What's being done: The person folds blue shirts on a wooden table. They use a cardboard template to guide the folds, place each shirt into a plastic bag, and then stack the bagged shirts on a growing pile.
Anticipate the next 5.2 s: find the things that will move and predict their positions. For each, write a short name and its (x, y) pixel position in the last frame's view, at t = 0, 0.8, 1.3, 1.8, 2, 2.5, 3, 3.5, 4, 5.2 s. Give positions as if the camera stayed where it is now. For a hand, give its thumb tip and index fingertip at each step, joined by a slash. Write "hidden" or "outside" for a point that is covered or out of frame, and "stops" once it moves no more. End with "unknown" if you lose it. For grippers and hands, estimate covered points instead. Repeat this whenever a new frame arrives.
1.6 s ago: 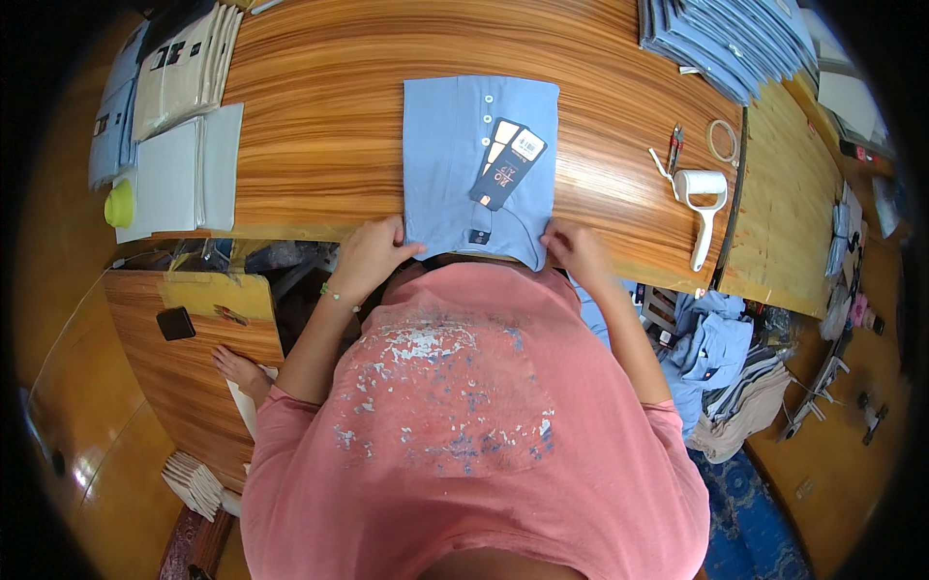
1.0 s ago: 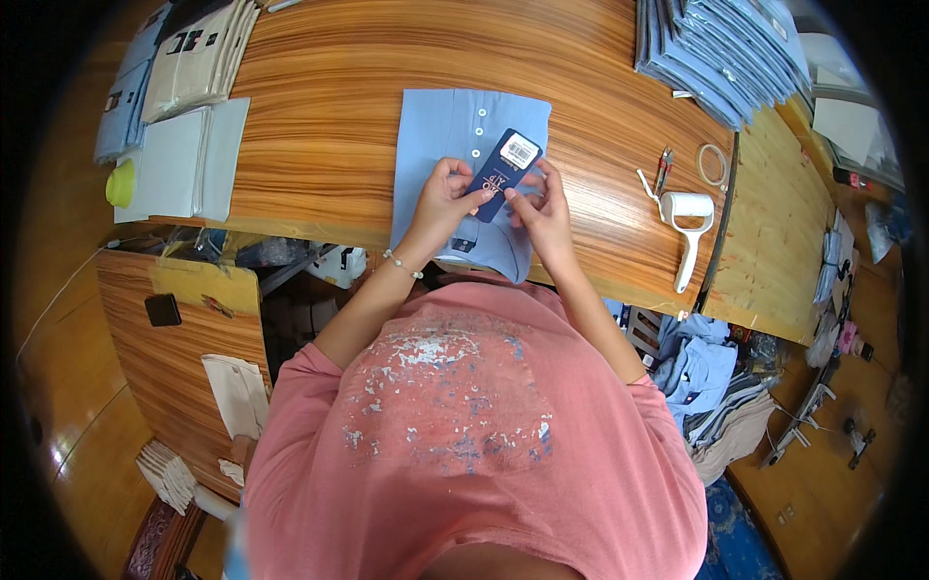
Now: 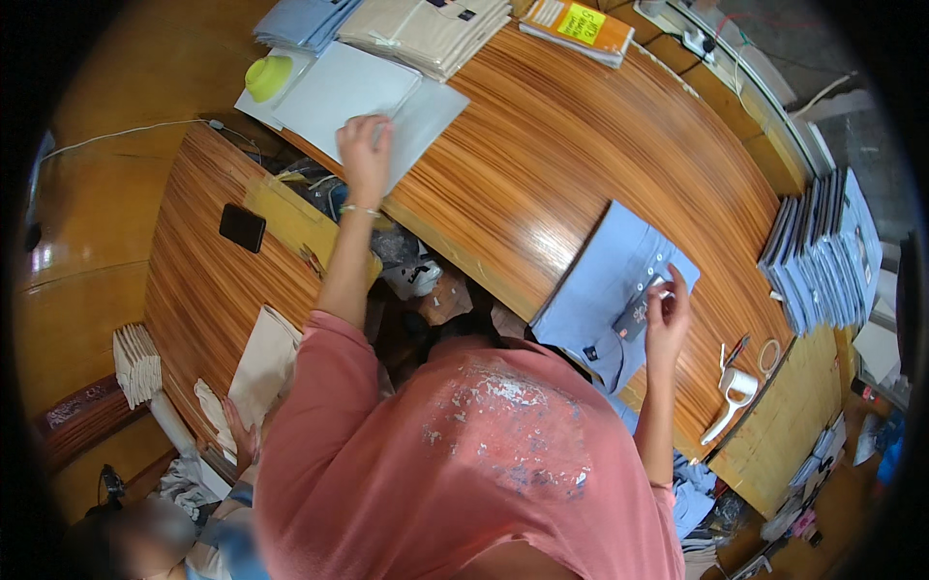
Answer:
clear plastic bag: (406, 130) (388, 120) (632, 214) (679, 246) (680, 230) (685, 193) (694, 200) (687, 239) (671, 254) (696, 323)
red thread snips: (734, 352) (734, 352) (734, 352) (734, 352) (734, 352) (734, 352) (734, 352) (734, 352) (734, 352) (712, 348)
left hand: (393, 129)/(389, 126) (414, 146)/(416, 156) (524, 120)/(597, 160) (612, 196)/(613, 198) (609, 193)/(606, 193) (611, 183)/(605, 176) (611, 211)/(612, 201) (581, 252)/(586, 237) (564, 260)/(560, 256) (608, 378)/(610, 371)
right hand: (651, 290)/(667, 266) (424, 139)/(434, 100) (670, 212)/(658, 216) (697, 269)/(689, 266) (688, 264)/(683, 259) (678, 243)/(682, 231) (681, 260)/(681, 260) (656, 315)/(655, 312) (646, 329)/(650, 346) (714, 346)/(726, 334)

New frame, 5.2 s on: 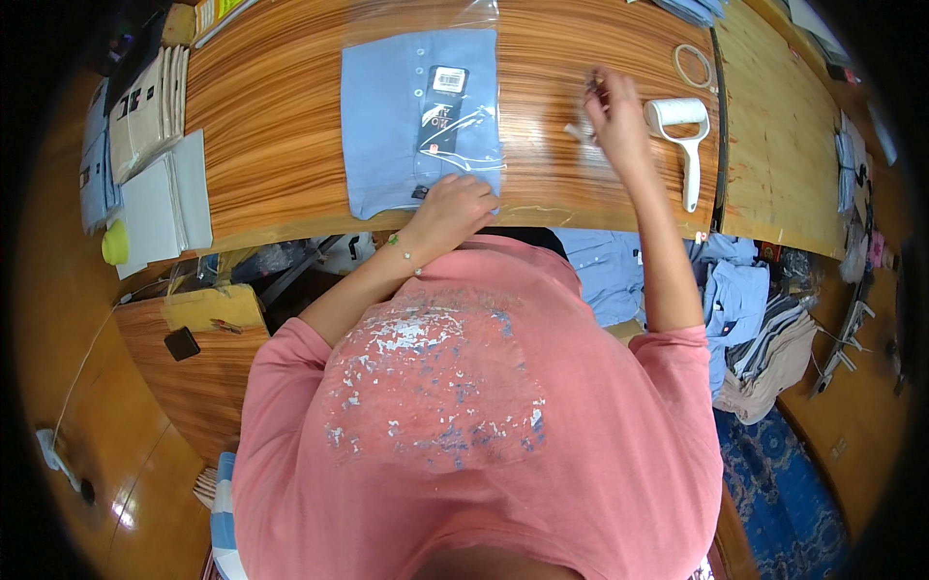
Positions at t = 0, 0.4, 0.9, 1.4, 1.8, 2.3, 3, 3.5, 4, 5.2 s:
clear plastic bag: (422, 80) (422, 80) (422, 80) (422, 80) (422, 80) (422, 80) (405, 86) (394, 76) stops
red thread snips: (597, 99) (530, 206) (500, 228) (496, 224) (498, 228) (513, 215) (618, 152) stops
left hand: (493, 217)/(489, 209) (483, 213)/(479, 210) (475, 225)/(473, 221) (472, 230)/(470, 227) (471, 235)/(469, 234) (468, 236)/(467, 234) (361, 151)/(366, 147) (364, 165)/(364, 159) stops
right hand: (591, 94)/(597, 72) (527, 219)/(527, 192) (501, 237)/(509, 222) (497, 232)/(503, 219) (498, 235)/(504, 221) (513, 222)/(520, 207) (499, 140)/(502, 131) (501, 159)/(512, 147) (508, 169)/(513, 150) (513, 161)/(523, 148)

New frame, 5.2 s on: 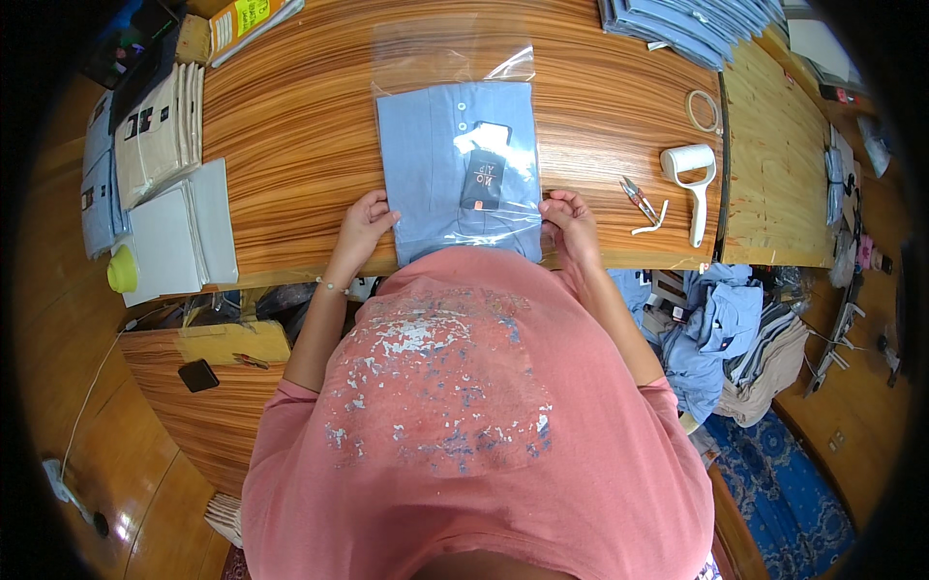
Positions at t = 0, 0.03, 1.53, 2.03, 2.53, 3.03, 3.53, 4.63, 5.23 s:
folded blue shirt with hang tags: (459, 173) (459, 172) (457, 172) (456, 170) (452, 179) (438, 88) (452, 99) (438, 81) (442, 81)
clear plastic bag: (457, 136) (457, 136) (455, 154) (458, 167) (454, 178) (441, 99) (449, 100) (448, 99) (454, 94)
left hand: (397, 214)/(399, 198) (397, 213)/(399, 198) (401, 242)/(396, 240) (400, 243)/(397, 249) (402, 266)/(394, 277) (398, 186)/(367, 151) (436, 154)/(414, 115) (443, 207)/(456, 181) (483, 179)/(478, 151)
right hand: (543, 206)/(552, 193) (543, 207)/(551, 193) (531, 231)/(537, 206) (529, 239)/(530, 227) (527, 260)/(531, 262) (512, 154)/(510, 143) (492, 198)/(467, 161) (474, 161)/(463, 151) (481, 139)/(463, 116)

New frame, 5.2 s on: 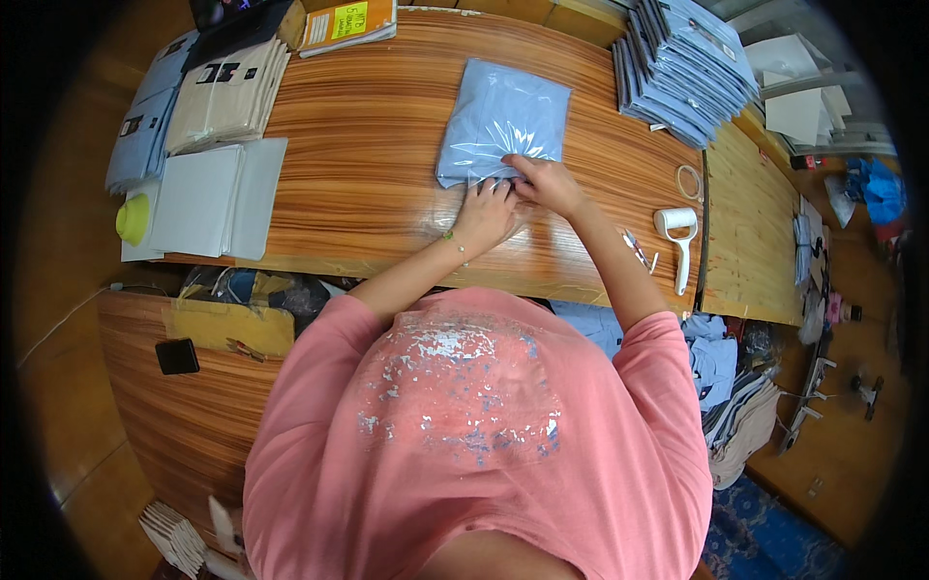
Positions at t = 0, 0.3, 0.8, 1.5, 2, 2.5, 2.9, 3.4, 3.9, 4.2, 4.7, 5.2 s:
clear plastic bag: (499, 144) (499, 147) (497, 146) (497, 155) (497, 158) (501, 166) (498, 161) (498, 161) (500, 138) stops
left hand: (511, 218)/(511, 194) (513, 228)/(512, 199) (501, 230)/(492, 191) (428, 218)/(430, 214) (428, 218)/(436, 213) (414, 208)/(425, 202) (425, 209)/(432, 200) (434, 214)/(437, 205) (439, 148)/(435, 149) (445, 146)/(437, 156) (450, 150)/(441, 148) (441, 155)/(436, 127)
right hand: (518, 182)/(507, 161) (515, 185)/(506, 162) (512, 187)/(506, 167) (439, 251)/(432, 230) (435, 247)/(437, 241) (582, 351)/(587, 341) (555, 232)/(549, 223) (547, 229)/(549, 221) (560, 168)/(555, 172) (562, 168)/(557, 172) (549, 169)/(554, 169) (553, 179)/(561, 159)

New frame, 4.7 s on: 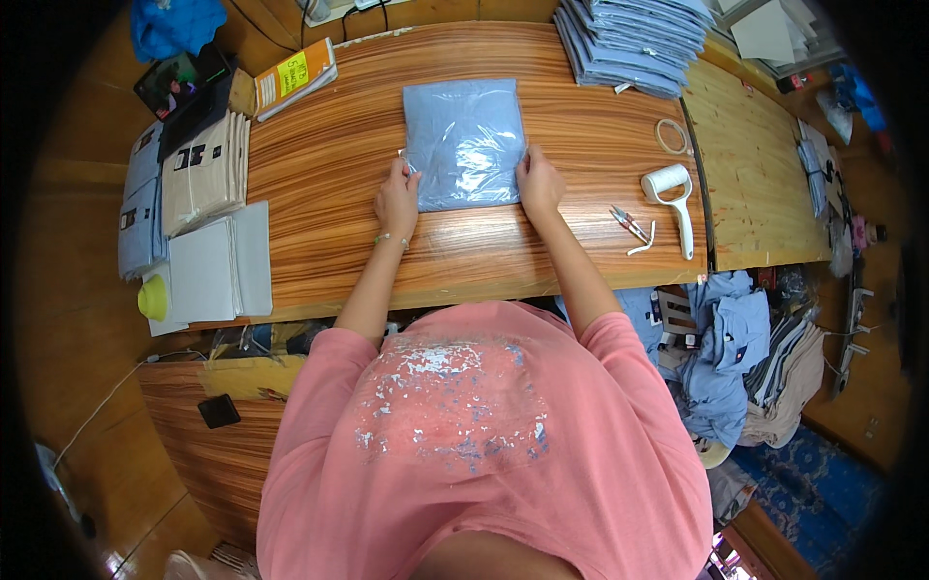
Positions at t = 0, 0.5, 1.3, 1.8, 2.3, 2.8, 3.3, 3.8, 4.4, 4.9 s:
left hand: (417, 171)/(409, 171) (411, 178)/(400, 153) (394, 87)/(380, 77) (445, 110)/(437, 96) (444, 113)/(439, 100) (446, 113)/(439, 99) (433, 100)/(429, 87) (445, 116)/(416, 100) (436, 104)/(407, 88) (354, 182)/(329, 170)
right hand: (521, 163)/(526, 161) (527, 172)/(531, 149) (497, 77)/(503, 54) (449, 108)/(454, 91) (448, 111)/(452, 96) (449, 112)/(453, 97) (459, 94)/(465, 76) (451, 118)/(459, 97) (502, 121)/(507, 98) (624, 167)/(648, 140)

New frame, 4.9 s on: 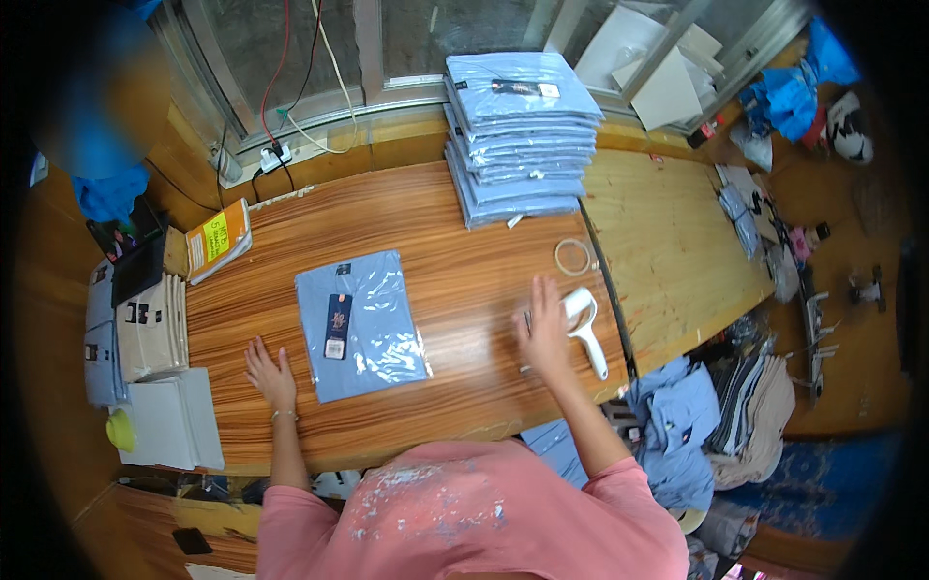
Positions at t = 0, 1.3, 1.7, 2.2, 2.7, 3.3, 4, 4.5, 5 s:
bunch of bagged blue shirts: (521, 94) (519, 85) (514, 76) (521, 59) (519, 79) (516, 92) (514, 72) (515, 73) (520, 99)
left hand: (280, 349)/(257, 337) (273, 368)/(258, 355) (273, 368)/(257, 355) (272, 367)/(257, 355) (272, 367)/(258, 354) (272, 368)/(257, 355) (274, 369)/(259, 355) (273, 368)/(259, 352) (276, 362)/(260, 350)
right hand: (520, 312)/(542, 277) (538, 118)/(535, 88) (547, 81)/(546, 58) (545, 32)/(546, 8) (548, 78)/(549, 53) (515, 155)/(506, 130) (521, 83)/(516, 48) (524, 90)/(519, 55) (517, 144)/(507, 124)

